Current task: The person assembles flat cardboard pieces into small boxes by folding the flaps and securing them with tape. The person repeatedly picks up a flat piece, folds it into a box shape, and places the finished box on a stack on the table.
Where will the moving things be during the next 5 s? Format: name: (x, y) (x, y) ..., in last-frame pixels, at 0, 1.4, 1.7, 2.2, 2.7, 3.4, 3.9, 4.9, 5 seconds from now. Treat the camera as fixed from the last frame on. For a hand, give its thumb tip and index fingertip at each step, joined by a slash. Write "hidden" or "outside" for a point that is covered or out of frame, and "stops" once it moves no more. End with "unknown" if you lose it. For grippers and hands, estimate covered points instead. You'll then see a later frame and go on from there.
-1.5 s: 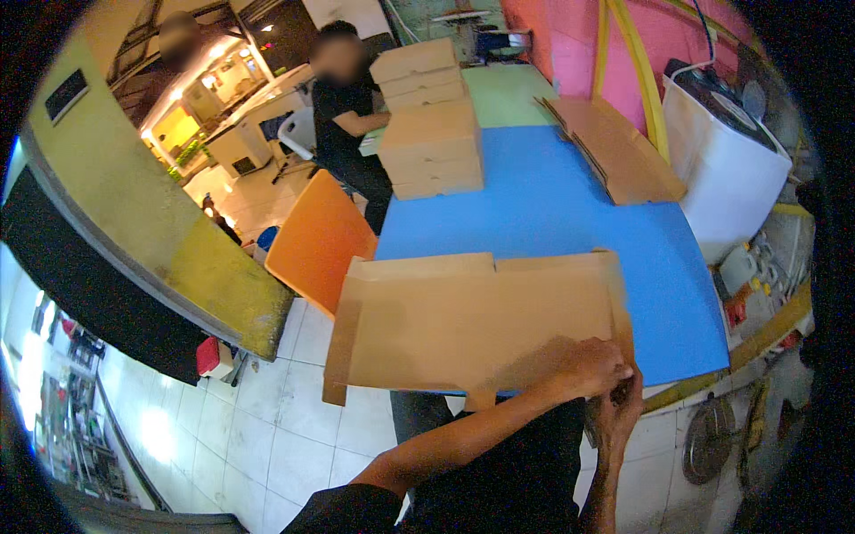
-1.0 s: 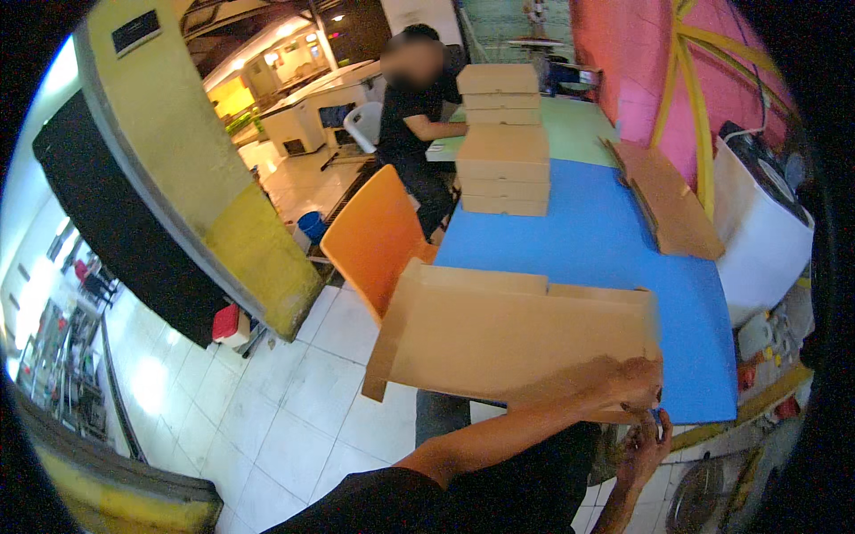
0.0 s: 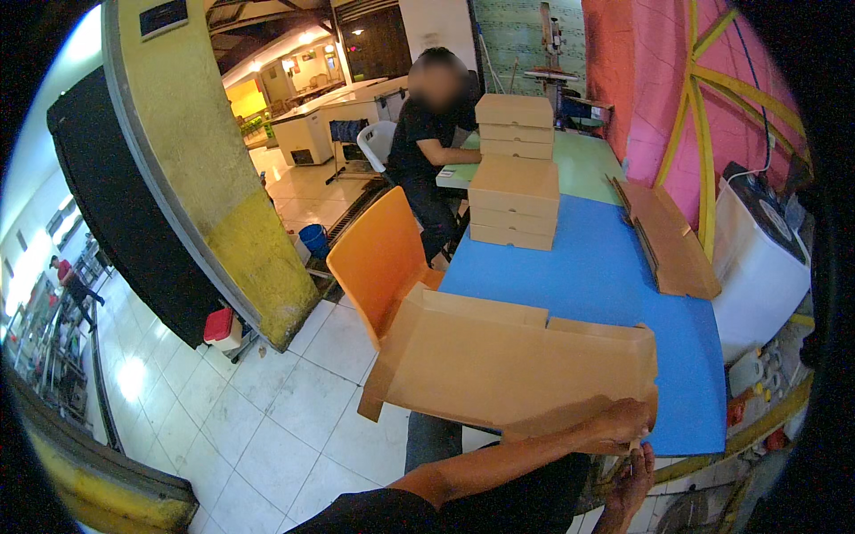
brown cardboard box: (516, 370) (527, 365) (562, 415) (594, 367) (579, 369) (572, 358) stops
left hand: (637, 436)/(634, 428) (617, 432)/(617, 420) outside (592, 513)/(602, 484) (533, 515)/(549, 507) (533, 467)/(527, 465) (555, 471)/(534, 467) (549, 464)/(553, 454) (552, 462)/(554, 449)
right hand: (637, 450)/(647, 440) (653, 444)/(656, 434) (672, 449)/(686, 437) (615, 466)/(626, 447) (593, 459)/(601, 442) (548, 470)/(568, 452) (546, 473)/(563, 452) (549, 464)/(567, 442) (548, 461)/(567, 441)

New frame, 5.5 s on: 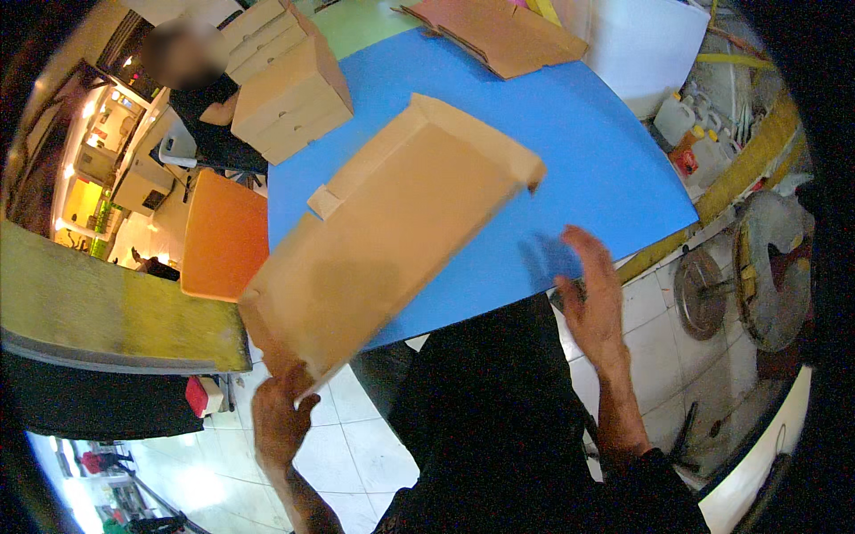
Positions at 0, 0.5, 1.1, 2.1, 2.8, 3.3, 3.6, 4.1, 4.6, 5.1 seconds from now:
brown cardboard box: (381, 234) (397, 246) (428, 253) (428, 248) (411, 247) (524, 237) (466, 200) (455, 208) (452, 198) (452, 194)
left hand: (316, 403)/(305, 372) (462, 315)/(459, 306) (570, 272)/(562, 272) (574, 253)/(556, 263) (561, 256)/(553, 241) (541, 402)/(545, 377) (567, 363)/(555, 322) (488, 342)/(480, 351) (481, 316)/(470, 324) (473, 312)/(466, 322)
right hand: (558, 275)/(558, 236) (567, 275)/(566, 265) (543, 287)/(578, 252) (571, 272)/(585, 257) (630, 255)/(632, 243) (656, 291)/(660, 277) (551, 306)/(556, 279) (531, 308)/(539, 288) (498, 331)/(509, 293) (493, 327)/(506, 288)

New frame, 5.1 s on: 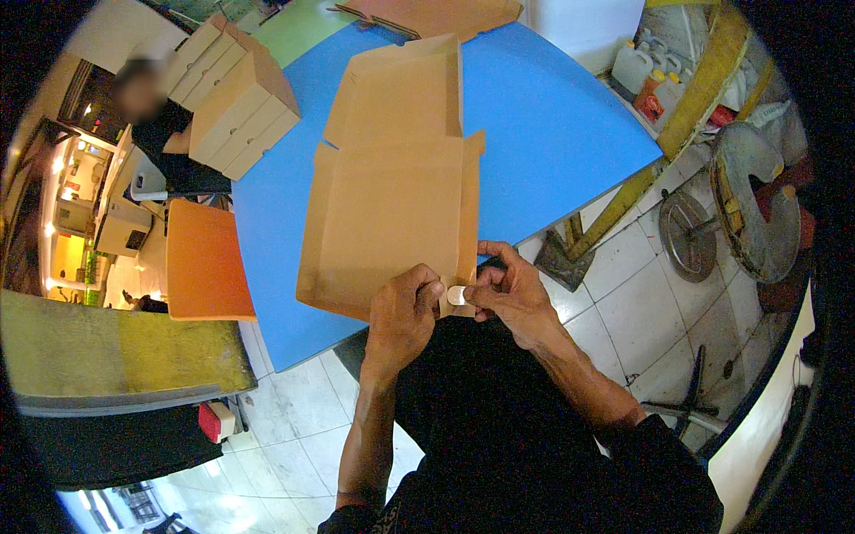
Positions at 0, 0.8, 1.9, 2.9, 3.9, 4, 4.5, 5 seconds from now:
brown cardboard box: (397, 171) (395, 173) (401, 224) (378, 237) (395, 269) (397, 269) (396, 273) (409, 301)
left hand: (438, 282)/(433, 293) (443, 282)/(438, 288) (343, 264)/(312, 245) (344, 282)/(337, 280) (320, 278)/(333, 283) (324, 279)/(334, 280) (343, 309)/(343, 284) (320, 329)/(304, 308)
right hand: (461, 294)/(469, 253) (463, 292)/(472, 250) (510, 282)/(516, 235) (438, 220)/(437, 191) (435, 199)/(441, 171) (432, 195)/(440, 164) (424, 192)/(438, 203) (474, 237)/(475, 219)

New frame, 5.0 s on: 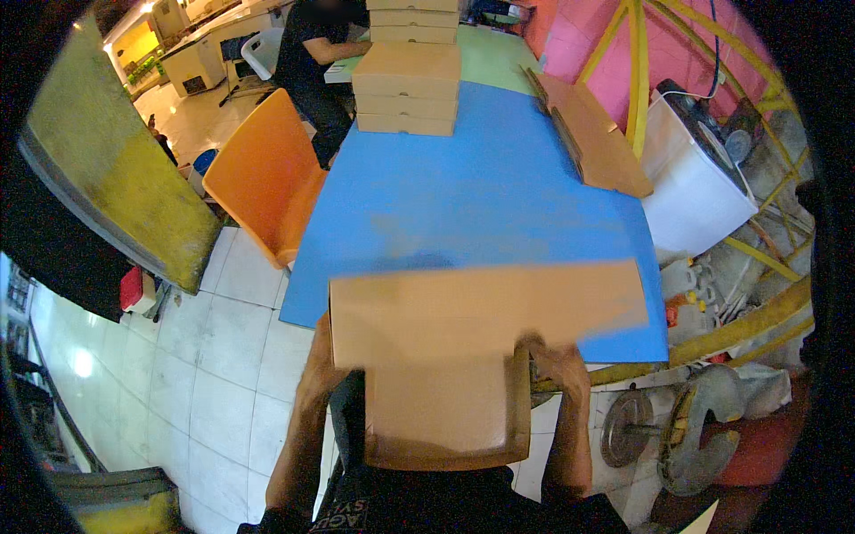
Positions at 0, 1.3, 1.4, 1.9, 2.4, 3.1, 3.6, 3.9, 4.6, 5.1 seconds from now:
brown cardboard box: (454, 347) (425, 207) (428, 204) (424, 201) (427, 205) (427, 211) (481, 225) (485, 220) (489, 220) (501, 214)
left hand: (370, 317)/(367, 289) (480, 236)/(479, 235) (479, 236)/(481, 236) (470, 231)/(475, 233) (479, 240)/(483, 237) (481, 245)/(480, 245) (421, 228)/(406, 219) (428, 223)/(421, 211) (434, 226)/(419, 216) (437, 240)/(423, 215)
right hand: (526, 333)/(529, 320) (493, 250)/(490, 233) (494, 245)/(491, 235) (487, 249)/(490, 231) (492, 244)/(498, 229) (479, 283)/(489, 272) (558, 253)/(556, 248) (554, 245)/(555, 236) (538, 236)/(535, 219) (429, 224)/(429, 215)

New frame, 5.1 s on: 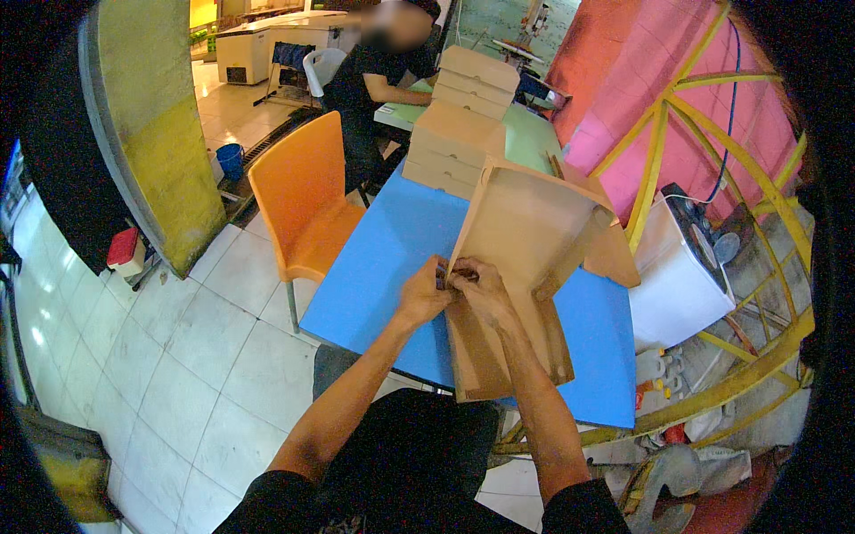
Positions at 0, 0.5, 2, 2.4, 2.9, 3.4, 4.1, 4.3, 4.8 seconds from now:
brown cardboard box: (514, 280) (519, 284) (524, 288) (525, 285) (524, 286) (522, 290) (476, 310) (467, 306) (469, 293)
left hand: (455, 291)/(447, 267) (457, 301)/(457, 277) (452, 288)/(447, 281) (451, 291)/(450, 287) (444, 288)/(437, 261) (454, 287)/(443, 256) (408, 263)/(432, 236) (378, 300)/(390, 245) (403, 325)/(396, 297)
right hand: (452, 275)/(452, 268) (456, 287)/(455, 280) (466, 294)/(463, 290) (464, 297)/(458, 286) (463, 293)/(460, 285) (466, 298)/(469, 296) (546, 308)/(546, 292) (540, 331)/(551, 305) (497, 363)/(524, 326)

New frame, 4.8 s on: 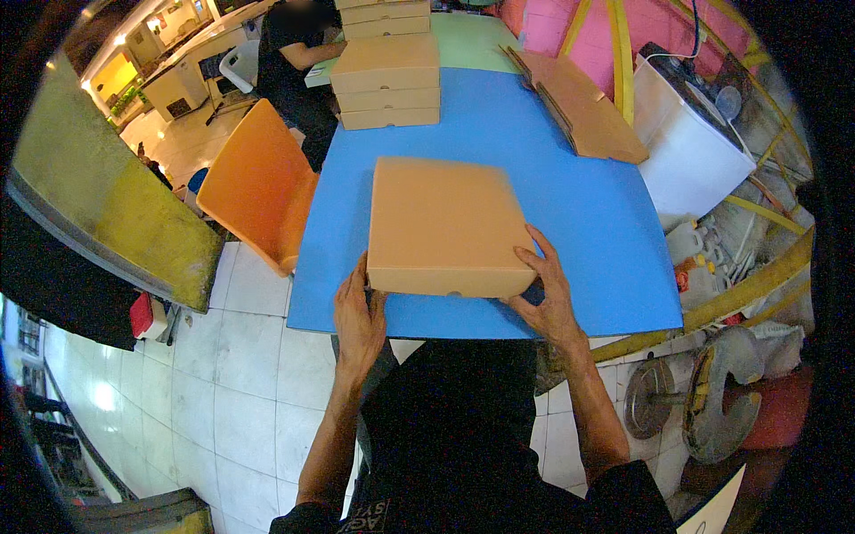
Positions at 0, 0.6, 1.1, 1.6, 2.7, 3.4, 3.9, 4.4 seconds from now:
brown cardboard box: (448, 227) (442, 223) (444, 226) (433, 199) (383, 38) (390, 41) stops
flat brown cardboard blank: (584, 107) (584, 107) (584, 107) (584, 107) (584, 107) (583, 95) (583, 96) (585, 82)
left hand: (388, 286)/(372, 260) (384, 290)/(373, 272) (392, 272)/(387, 240) (368, 264)/(356, 235) (386, 285)/(381, 271) (380, 286)/(376, 273) stops
right hand: (504, 295)/(518, 247) (491, 296)/(484, 251) (492, 296)/(483, 258) (498, 257)/(488, 223) (430, 72)/(423, 44) (571, 134)/(575, 135) (577, 128)/(577, 134) (591, 88)/(593, 88)

